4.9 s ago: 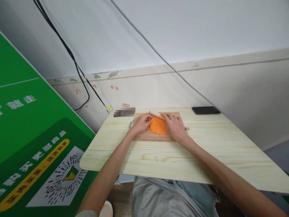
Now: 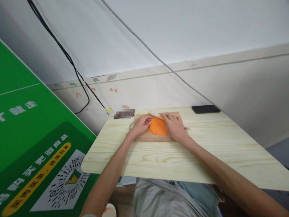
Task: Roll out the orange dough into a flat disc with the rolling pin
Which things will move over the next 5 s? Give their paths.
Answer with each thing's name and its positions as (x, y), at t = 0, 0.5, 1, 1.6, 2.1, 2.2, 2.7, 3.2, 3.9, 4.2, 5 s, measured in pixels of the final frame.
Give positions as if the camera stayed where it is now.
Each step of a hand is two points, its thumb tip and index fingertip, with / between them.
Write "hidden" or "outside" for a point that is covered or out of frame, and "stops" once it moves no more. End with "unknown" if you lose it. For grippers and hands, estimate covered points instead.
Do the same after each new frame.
left hand: (150, 122)/(153, 119) (150, 123)/(153, 120) (149, 120)/(152, 119) (149, 120)/(152, 119) (150, 120)/(151, 121) (150, 120)/(151, 121) (145, 122)/(151, 121) (145, 123)/(151, 122) (148, 122)/(152, 122) stops

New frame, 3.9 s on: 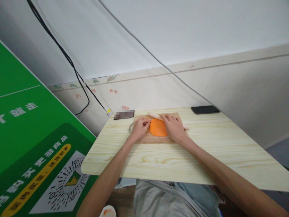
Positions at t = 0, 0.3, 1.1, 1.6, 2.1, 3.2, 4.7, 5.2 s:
left hand: (148, 122)/(152, 122) (148, 122)/(152, 122) (148, 123)/(154, 123) (148, 122)/(153, 120) (151, 124)/(153, 121) (146, 122)/(150, 118) (144, 127)/(151, 124) (144, 127)/(151, 125)
right hand: (166, 122)/(161, 115) (167, 122)/(161, 116) (167, 122)/(161, 116) (167, 122)/(161, 115) (167, 122)/(161, 115) (166, 122)/(160, 115) (152, 127)/(152, 125) (152, 127)/(151, 125)

